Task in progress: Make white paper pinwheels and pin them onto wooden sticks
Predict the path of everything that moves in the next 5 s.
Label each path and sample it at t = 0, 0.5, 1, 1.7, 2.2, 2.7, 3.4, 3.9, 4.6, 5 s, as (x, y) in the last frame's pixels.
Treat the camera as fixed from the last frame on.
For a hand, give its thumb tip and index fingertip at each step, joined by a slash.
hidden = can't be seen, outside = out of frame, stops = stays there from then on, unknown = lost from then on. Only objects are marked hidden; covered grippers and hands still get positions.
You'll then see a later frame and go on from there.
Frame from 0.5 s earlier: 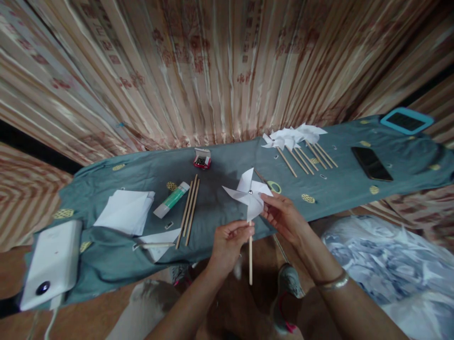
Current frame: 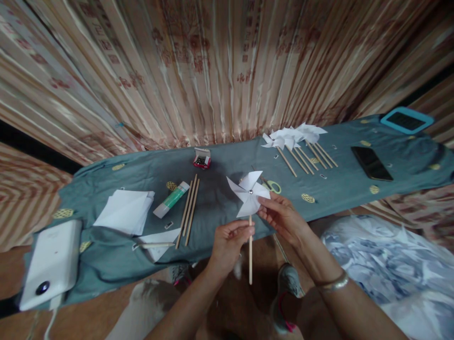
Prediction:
right hand: (258, 199)/(258, 197) (255, 201)/(256, 200) (256, 199)/(255, 197) (262, 190)/(260, 193) (260, 193)/(262, 197) (258, 195)/(261, 199) (256, 199)/(258, 202) (254, 201)/(257, 202) (255, 201)/(254, 199) (262, 191)/(264, 193)

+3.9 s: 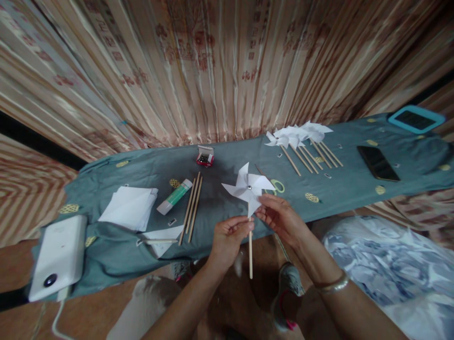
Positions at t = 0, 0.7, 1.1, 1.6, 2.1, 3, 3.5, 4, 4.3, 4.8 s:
white paper pinwheel on a wooden stick: (250, 196) (250, 197) (250, 197) (249, 194) (232, 180) (265, 145) (275, 143) (275, 145) stops
left hand: (257, 223)/(253, 221) (257, 223)/(255, 220) (260, 224)/(255, 221) (259, 220)/(254, 217) (244, 207)/(241, 203) (240, 213)/(237, 203) (241, 217)/(239, 208) (243, 218)/(243, 211) (244, 220)/(245, 217) (244, 224)/(244, 234)
right hand: (257, 199)/(260, 200) (259, 199)/(257, 198) (266, 190)/(268, 191) (261, 198)/(262, 200) (240, 231)/(245, 234) (280, 175)/(283, 179) (288, 163)/(294, 162) (287, 163)/(291, 162) (285, 164)/(292, 162) (229, 199)/(232, 186)

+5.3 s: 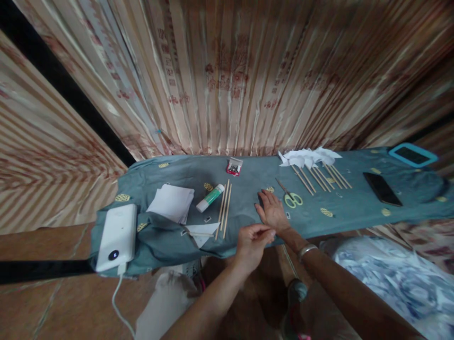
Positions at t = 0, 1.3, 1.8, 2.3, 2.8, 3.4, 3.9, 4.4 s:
left hand: (280, 229)/(276, 235) (284, 234)/(289, 232) unknown

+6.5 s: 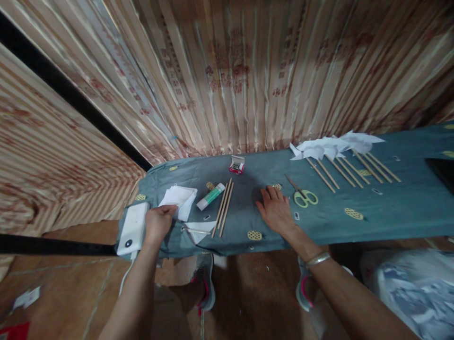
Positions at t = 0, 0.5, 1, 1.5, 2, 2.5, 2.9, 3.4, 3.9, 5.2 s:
square sheet of white paper: (177, 198) (177, 198) (177, 198) (177, 198) (178, 198) (176, 197) (203, 196) (254, 214) (265, 214) (263, 213)
left hand: (174, 207)/(176, 208) (175, 207)/(176, 209) (175, 207)/(177, 208) (174, 206)/(176, 209) (174, 206)/(176, 208) (173, 208)/(174, 206) (188, 205)/(184, 202) (242, 213)/(234, 202) (259, 221)/(246, 207) (258, 222)/(260, 221)
right hand: (258, 201)/(261, 191) (259, 201)/(261, 190) (259, 201)/(261, 190) (258, 201)/(261, 191) (258, 201)/(261, 190) (258, 201)/(262, 190) (260, 200)/(264, 186) (277, 199)/(283, 180) (281, 235)/(269, 220) (274, 219)/(272, 220)

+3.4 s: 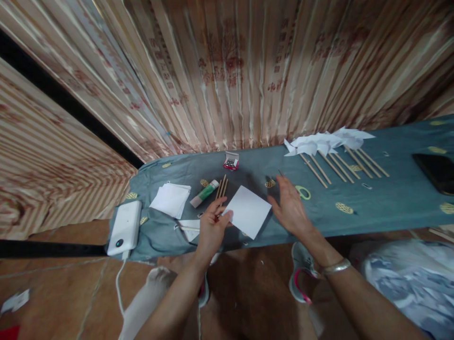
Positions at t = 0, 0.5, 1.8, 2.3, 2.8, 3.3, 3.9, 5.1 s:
square sheet of white paper: (247, 211) (257, 211) (257, 212) (256, 210) (255, 209) (256, 210) (258, 211) (265, 202)
left hand: (235, 211)/(227, 199) (252, 217)/(240, 204) (252, 219)/(254, 217) (251, 215)/(251, 204) (259, 232)/(263, 217) (259, 236)/(261, 218) (252, 235)/(253, 218) (242, 233)/(242, 216)
right hand: (270, 196)/(276, 176) (274, 231)/(262, 216) (267, 215)/(266, 216) (267, 208)/(267, 212) (267, 208)/(267, 211) (265, 208)/(267, 212) (275, 216)/(274, 208) (276, 207)/(277, 210)

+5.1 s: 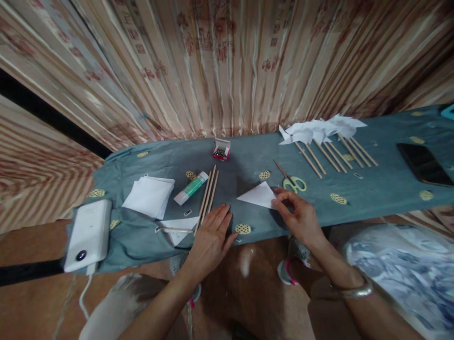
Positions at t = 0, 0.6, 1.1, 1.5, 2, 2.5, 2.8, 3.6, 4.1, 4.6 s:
square sheet of white paper: (260, 196) (254, 207) (255, 209) (258, 213) (253, 211) stops
left hand: (236, 232)/(235, 213) (247, 224)/(258, 209) (255, 221)/(260, 213) (253, 225)/(255, 222) (246, 218)/(246, 222) (244, 216)/(243, 205) (244, 216)/(244, 208) (244, 215)/(245, 211) (245, 215)/(245, 212) (253, 225)/(258, 219)
right hand: (273, 202)/(274, 204) (263, 216)/(253, 215) (273, 219)/(257, 209) (275, 221)/(266, 217) (268, 210)/(270, 218) (269, 210)/(269, 215) stops

